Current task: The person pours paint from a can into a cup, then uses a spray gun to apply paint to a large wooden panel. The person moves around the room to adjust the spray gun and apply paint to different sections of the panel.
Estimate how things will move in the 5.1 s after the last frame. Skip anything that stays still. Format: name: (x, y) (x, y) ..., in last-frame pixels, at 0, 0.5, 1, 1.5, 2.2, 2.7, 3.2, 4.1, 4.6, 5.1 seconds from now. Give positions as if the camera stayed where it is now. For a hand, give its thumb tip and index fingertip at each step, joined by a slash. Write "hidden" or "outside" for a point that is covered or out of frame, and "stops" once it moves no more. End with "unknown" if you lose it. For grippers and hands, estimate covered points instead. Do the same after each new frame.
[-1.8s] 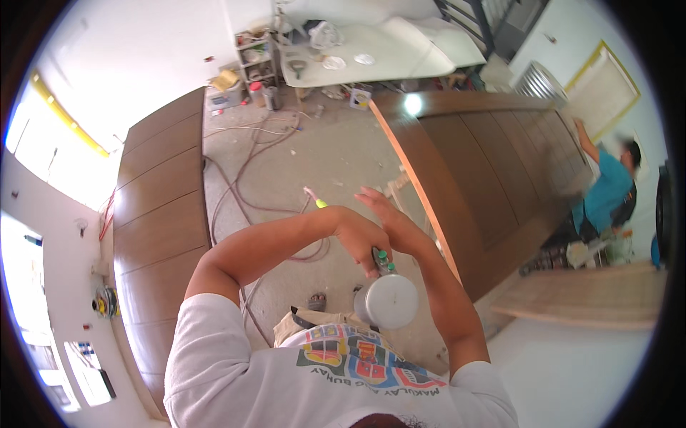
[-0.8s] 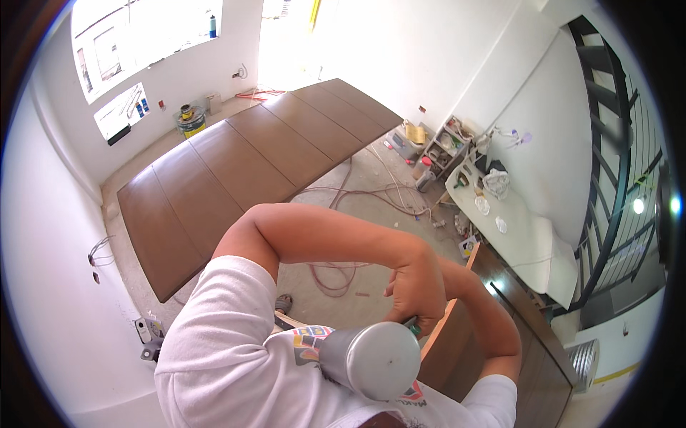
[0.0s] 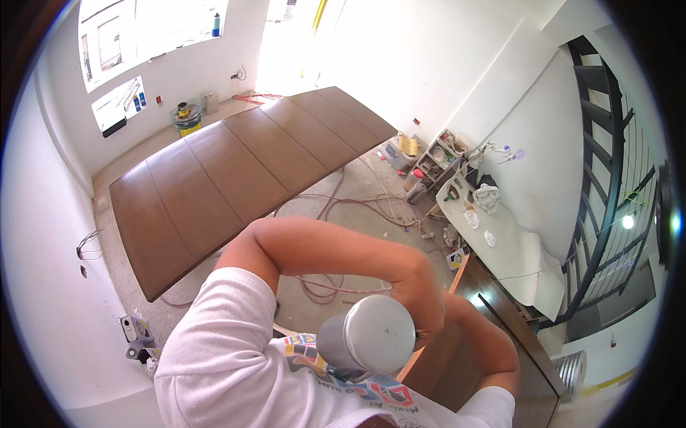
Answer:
metal spray gun with paint cup: (373, 334) (353, 290) (340, 260) (374, 275) (419, 258) (433, 209) (442, 185) (470, 144) (470, 124) (443, 113)
red air hose with green-taped end: (345, 289) (309, 275) (324, 297) (313, 306) (385, 337) (391, 270) (393, 236) (441, 208) (452, 160) (451, 134)
left hand: (383, 337)/(391, 347) (349, 211)/(371, 207) (355, 267)/(337, 231) (386, 280)/(380, 249) (384, 274)/(382, 271) (406, 242)/(411, 252) (416, 208)/(419, 217) (335, 246)/(331, 248) (384, 165)/(382, 169) (382, 120)/(384, 122)
right hand: (398, 328)/(383, 305) (381, 314)/(383, 307) (351, 302)/(356, 299) (355, 303)/(361, 295) (398, 272)/(404, 263) (412, 217)/(414, 216) (422, 189)/(423, 192) (461, 149)/(460, 149) (462, 131)/(462, 131) (441, 123)/(438, 122)

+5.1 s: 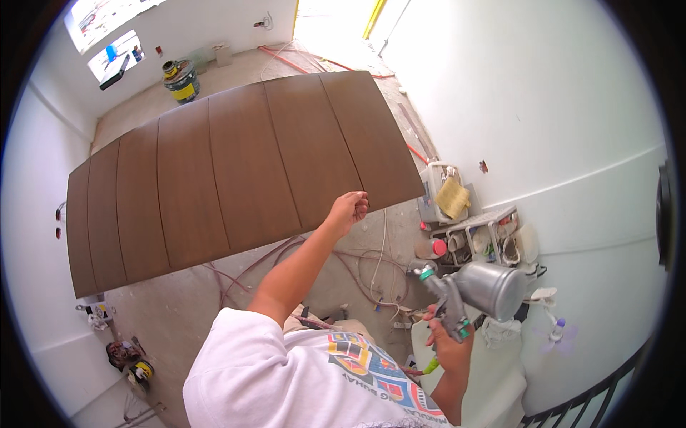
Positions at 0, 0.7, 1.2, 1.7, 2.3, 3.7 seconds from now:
metal spray gun with paint cup: (467, 293) (458, 286) (459, 294) (462, 300) (456, 303) (493, 271)
red air hose with green-taped end: (415, 373) (351, 330) (353, 343) (387, 361) (379, 324) (383, 288)
left hand: (360, 195)/(366, 198) (298, 332)/(294, 332) (314, 345)/(309, 346) (339, 295)/(339, 295) (473, 320)/(470, 280) (477, 274)/(472, 254)
right hand: (430, 323)/(436, 306) (447, 319)/(444, 293) (452, 326)/(444, 303) (453, 330)/(447, 307) (457, 332)/(449, 318) (475, 296)/(480, 275)

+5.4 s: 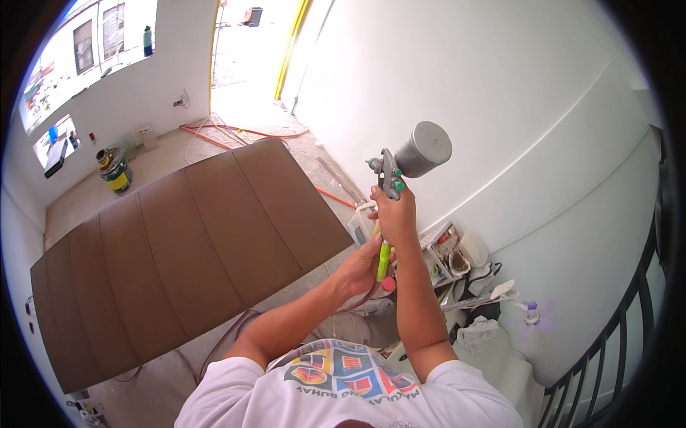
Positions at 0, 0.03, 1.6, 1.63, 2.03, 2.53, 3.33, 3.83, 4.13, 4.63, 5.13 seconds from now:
metal spray gun with paint cup: (405, 163) (403, 158) (196, 87) (199, 87) (235, 103) (262, 105) (281, 108) (295, 110) (321, 149) (342, 186) (330, 128)
red air hose with green-taped end: (370, 295) (367, 294) (272, 294) (273, 294) (292, 301) (304, 305) (309, 299) (312, 298) (329, 315) (334, 334) (324, 306)
left hand: (379, 233)/(392, 241) (376, 230)/(390, 237) (223, 204)/(236, 193) (226, 206)/(238, 195) (253, 219)/(263, 213) (271, 221)/(286, 214) (283, 216)/(300, 213) (291, 215)/(308, 212) (312, 241)/(319, 235) (326, 216)/(338, 203) (282, 217)/(287, 202)
right hand: (376, 186)/(378, 186) (373, 182)/(375, 182) (173, 152)/(179, 131) (177, 154)/(182, 133) (206, 166)/(216, 159) (228, 166)/(235, 156) (252, 163)/(259, 140) (263, 157)/(268, 152) (293, 194)/(298, 183) (313, 230)/(314, 215) (299, 169)/(305, 155)

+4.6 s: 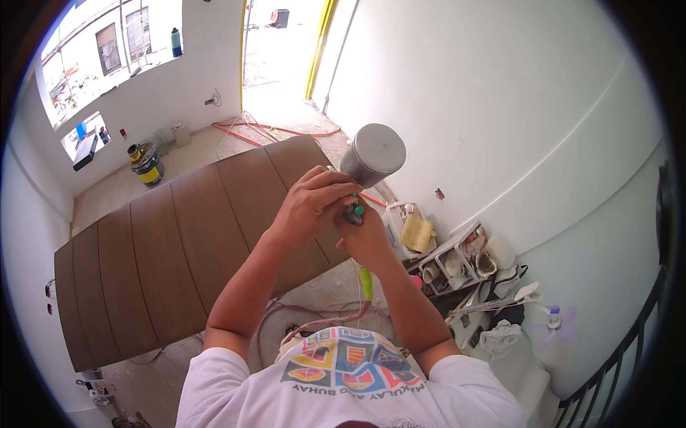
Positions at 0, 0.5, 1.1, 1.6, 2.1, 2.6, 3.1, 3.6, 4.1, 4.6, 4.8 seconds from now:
metal spray gun with paint cup: (362, 173) (351, 120) (340, 115) (254, 100) (228, 136) (373, 214) (418, 265) (408, 284) (390, 265) (356, 249) (342, 248)
red air hose with green-taped end: (349, 318) (342, 290) (331, 277) (308, 282) (311, 317) (392, 341) (432, 355) (434, 347) (406, 346) (367, 338) (355, 338)
left hand: (346, 201)/(358, 189) (306, 203)/(312, 190) (325, 219)/(338, 216) (279, 214)/(294, 206) (262, 244)/(279, 231) (367, 288)/(382, 281) (422, 297)/(401, 270) (431, 289)/(403, 261) (402, 273)/(379, 240) (344, 277)/(349, 265) (331, 278)/(335, 265)
right hand: (335, 215)/(337, 202) (322, 157)/(328, 145) (308, 151)/(314, 146) (233, 155)/(239, 140) (215, 203)/(215, 168) (351, 264)/(350, 246) (410, 302)/(405, 280) (400, 323)/(393, 307) (375, 305)/(373, 288) (338, 287)/(341, 272) (324, 286)/(328, 274)

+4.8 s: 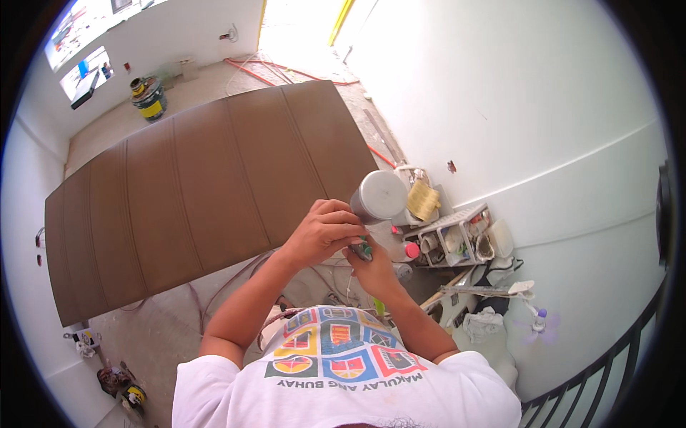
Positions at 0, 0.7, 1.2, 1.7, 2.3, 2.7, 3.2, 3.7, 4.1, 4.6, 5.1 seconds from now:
metal spray gun with paint cup: (371, 211) (313, 62) (238, 103) (224, 131) (115, 222) (101, 218) (90, 88) (137, 74) (109, 114) (135, 276) (212, 356)
red air hose with green-taped end: (370, 310) (311, 248) (293, 229) (282, 238) (195, 290) (165, 298) (180, 245) (176, 225) (198, 269) (225, 312) (214, 377)
left hand: (356, 243)/(364, 230) (273, 318)/(271, 314) (496, 328)/(513, 307) (235, 143)/(201, 113) (121, 220)/(109, 211) (93, 253)/(90, 238) (227, 347)/(227, 349) (230, 354)/(235, 358) (257, 372)/(255, 376) (231, 351)/(229, 350) (228, 352)/(225, 344)
right hand: (345, 250)/(349, 236) (291, 92)/(299, 92) (229, 139)/(232, 129) (229, 174)/(226, 152) (140, 262)/(133, 245) (117, 257)/(110, 235) (86, 121)/(96, 111) (130, 96)/(137, 89) (111, 140)/(119, 125) (159, 300)/(146, 292) (243, 344)/(221, 351)

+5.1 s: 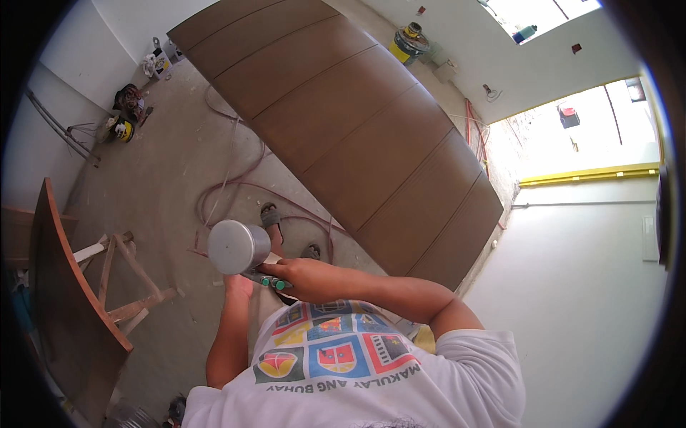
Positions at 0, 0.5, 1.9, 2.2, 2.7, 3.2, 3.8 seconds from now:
metal spray gun with paint cup: (247, 259) (244, 237) (314, 81) (339, 148) (360, 321) (379, 393) outside
red air hose with green-taped end: (204, 255) (333, 250) (266, 283) (255, 341) (376, 370) (371, 406) outside
left hand: (230, 252)/(237, 244) (300, 308)/(308, 288) (239, 286)/(237, 281) (186, 266)/(190, 266) (239, 273)/(236, 272) (262, 308)/(255, 306) (332, 391)/(329, 387)
right hand: (284, 290)/(258, 267) (273, 292)/(254, 258) (253, 119)/(293, 90) (259, 227)/(294, 172) (318, 353)/(345, 331) (341, 403)/(369, 398) outside

